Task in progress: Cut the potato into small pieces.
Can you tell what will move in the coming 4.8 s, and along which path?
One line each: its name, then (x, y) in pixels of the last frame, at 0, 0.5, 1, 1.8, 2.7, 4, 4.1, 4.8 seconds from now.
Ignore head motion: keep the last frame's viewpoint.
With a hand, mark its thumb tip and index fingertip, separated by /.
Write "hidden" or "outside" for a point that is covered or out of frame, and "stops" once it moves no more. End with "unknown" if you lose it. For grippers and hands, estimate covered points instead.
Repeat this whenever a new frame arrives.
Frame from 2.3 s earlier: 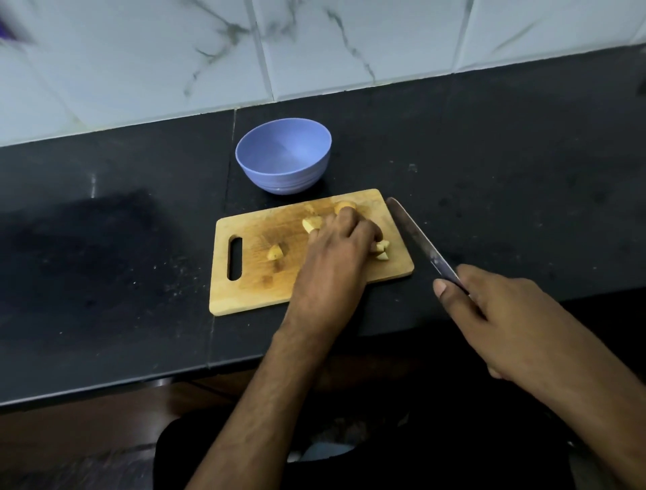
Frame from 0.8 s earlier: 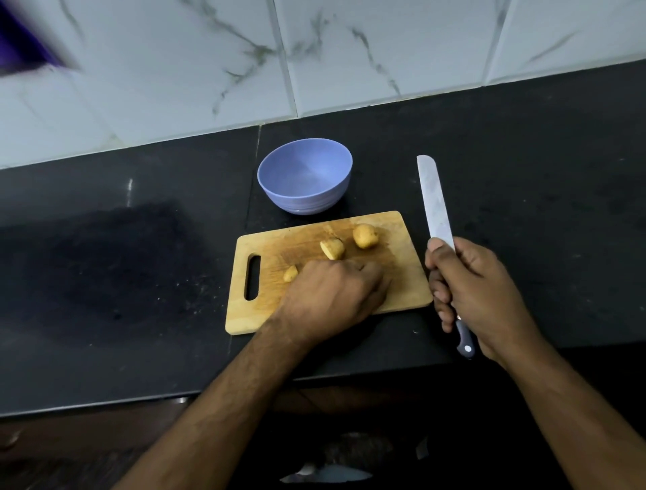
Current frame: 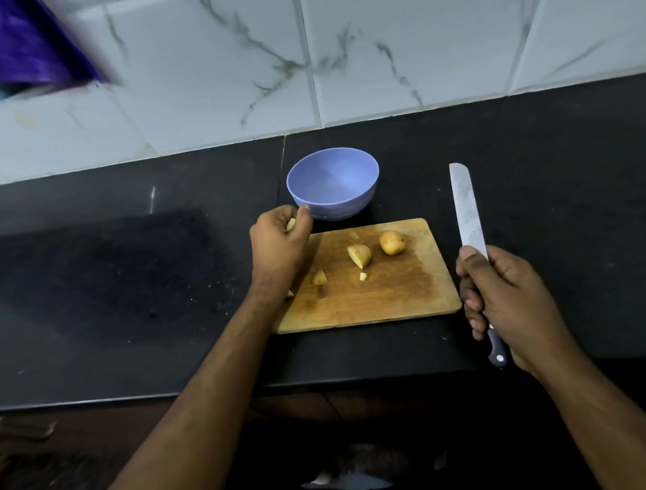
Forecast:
bunch of diced potato pieces: (292, 224) (299, 254) (299, 254) (299, 254) (299, 254) (299, 254) (299, 254) (314, 250)
left hand: (307, 210)/(293, 238) (292, 207)/(306, 236) (288, 296)/(283, 272) (284, 289)/(281, 284) (297, 284)/(290, 277) (286, 257)/(285, 259) (287, 257)/(284, 259) (298, 245)/(316, 231)

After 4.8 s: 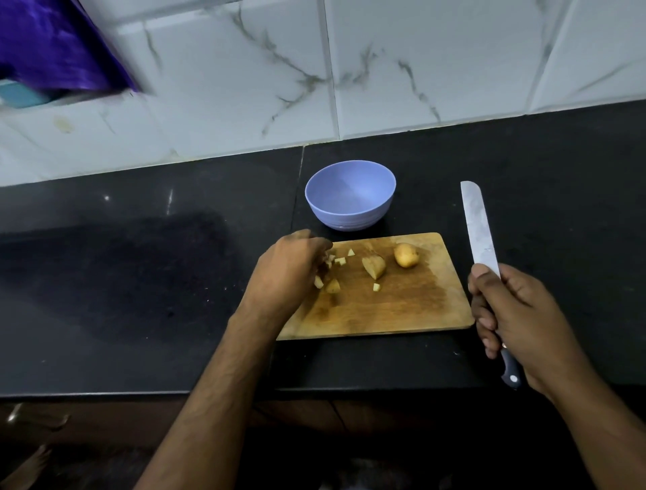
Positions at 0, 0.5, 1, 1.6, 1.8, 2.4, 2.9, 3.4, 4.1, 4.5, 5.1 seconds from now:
kitchen knife with dark handle: (489, 273) (490, 272) (488, 273) (445, 296) (413, 315) (404, 319) (398, 338) (396, 348) (389, 326) (393, 324) (401, 337)
small potato slice: (333, 287) (333, 287) (344, 291) (358, 297) (364, 300) (365, 298) (362, 297) hidden hidden hidden hidden
left hand: (314, 253)/(332, 240) (320, 282)/(323, 270) (345, 287)/(343, 269) (362, 300)/(363, 298) (362, 306)/(364, 296) (366, 303)/(363, 292) (358, 301)/(361, 289) (349, 299)/(353, 299) (356, 299)/(352, 289) (352, 297)/(352, 294) (350, 301)/(352, 303)
right hand: (476, 267)/(472, 295) (478, 267)/(474, 296) (477, 268)/(474, 296) (432, 297)/(438, 324) (400, 321)/(423, 353) (391, 318)/(410, 349) (389, 337)/(393, 358) (391, 346)/(391, 358) (383, 321)/(392, 344) (383, 319)/(387, 334) (401, 339)/(418, 361)

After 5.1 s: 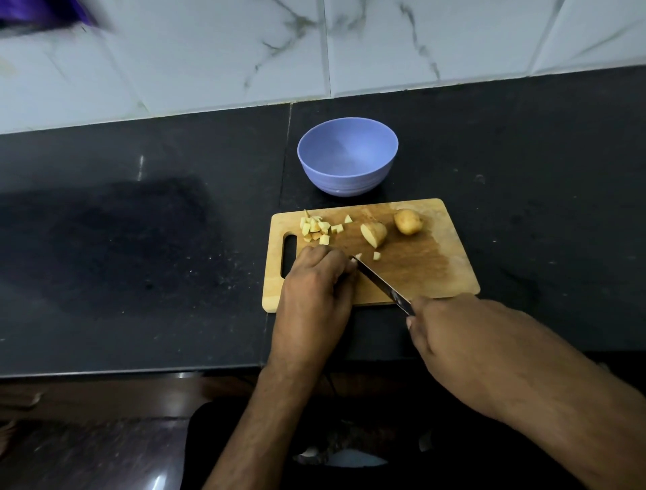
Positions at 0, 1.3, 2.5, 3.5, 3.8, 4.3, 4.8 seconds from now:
kitchen knife with dark handle: (407, 308) (398, 301) (388, 319) (423, 302) (416, 287) (420, 263) (421, 261)
left hand: (349, 271)/(352, 273) (340, 270)/(347, 267) (335, 275)/(334, 274) (352, 277)/(342, 258) (340, 270)/(339, 270) (342, 258)/(340, 258) (345, 243)/(345, 232)
right hand: (407, 310)/(424, 332) (400, 315)/(405, 320) (380, 311)/(383, 320) (413, 296)/(424, 314) (402, 283)/(415, 298) (414, 264)/(423, 283) (416, 263)/(426, 279)

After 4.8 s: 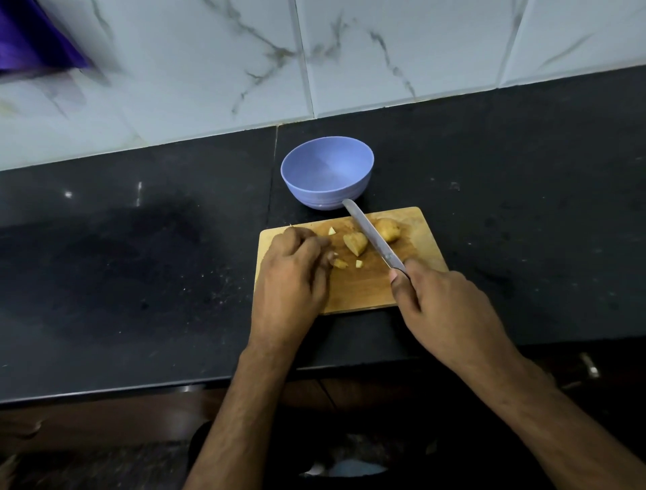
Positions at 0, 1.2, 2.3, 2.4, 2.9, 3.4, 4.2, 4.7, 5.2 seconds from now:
kitchen knife with dark handle: (398, 266) (398, 267) (394, 271) (394, 273) (364, 321) (371, 319) (388, 266) (388, 276) (386, 311)
small potato slice: (339, 264) hidden (328, 269) (325, 271) (322, 270) (317, 266) hidden hidden hidden
left hand: (327, 254)/(327, 243) (342, 268)/(345, 262) (329, 267)/(328, 265) (327, 273)/(327, 263) (320, 272)/(320, 274) (312, 264)/(315, 265) (317, 257)/(317, 257) (338, 258)/(330, 265) (329, 253)/(326, 260)
right hand: (393, 268)/(403, 283) (389, 270)/(395, 279) (385, 273)/(392, 282) (384, 274)/(391, 282) (354, 317)/(357, 327) (363, 312)/(370, 324) (382, 270)/(394, 290) (380, 279)/(384, 288) (379, 308)/(384, 318)

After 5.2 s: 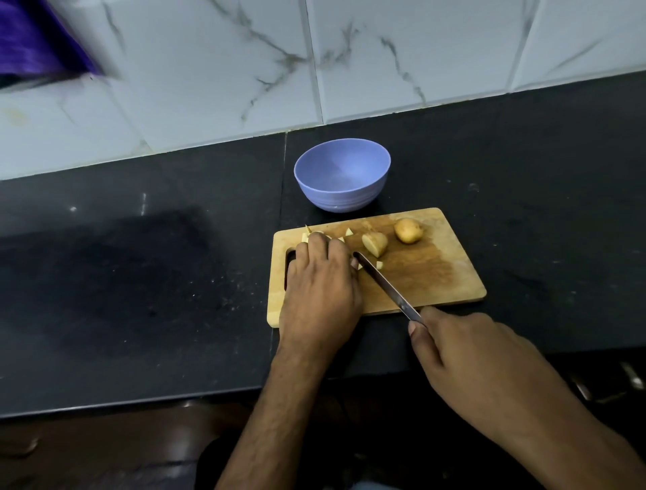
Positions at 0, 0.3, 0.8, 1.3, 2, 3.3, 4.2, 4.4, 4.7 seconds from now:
kitchen knife with dark handle: (413, 315) (410, 313) (425, 311) (421, 318) (415, 284) (437, 284) (439, 291) (439, 303) (440, 311)
bunch of diced potato pieces: (307, 236) (307, 236) (307, 236) (307, 236) (323, 237) (342, 240) (317, 243) stops
cut potato half: (374, 242) (374, 242) (374, 242) (374, 242) (374, 242) (374, 242) (376, 264) (376, 264) (380, 272)
left hand: (347, 255)/(344, 263) (347, 256)/(340, 262) (327, 261)/(345, 248) (334, 261)/(338, 251) (320, 260)/(325, 248) (329, 242)/(339, 228) (387, 272)/(380, 251) (391, 272)/(383, 252) (408, 279)/(388, 255)
right hand: (407, 311)/(410, 323) (403, 307)/(408, 332) (416, 307)/(425, 328) (411, 313)/(416, 325) (404, 282)/(418, 299) (426, 279)/(433, 313) (430, 288)/(441, 324) (432, 301)/(435, 324) (431, 307)/(433, 326)

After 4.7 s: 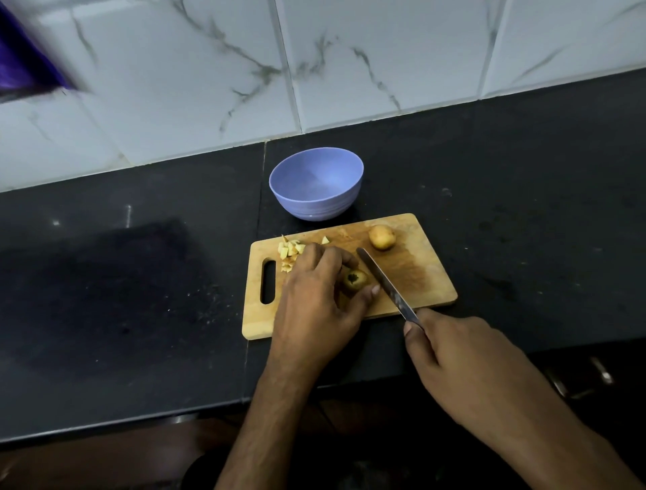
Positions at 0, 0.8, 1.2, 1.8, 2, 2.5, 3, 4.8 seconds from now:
kitchen knife with dark handle: (411, 317) (409, 320) (399, 315) (419, 339) (405, 328) (401, 320) (412, 336) (407, 340)
left hand: (380, 286)/(361, 263) (368, 287)/(361, 272) (370, 287)/(360, 273) (362, 289)/(355, 277) (359, 287)/(353, 270) (355, 286)/(351, 267) (360, 288)/(351, 276) (348, 294)/(340, 280)
right hand: (401, 313)/(405, 332) (402, 314)/(400, 323) (396, 317)/(401, 333) (414, 331)/(424, 357) (397, 321)/(405, 342) (394, 315)/(404, 335) (406, 335)/(427, 363) (411, 334)/(432, 361)

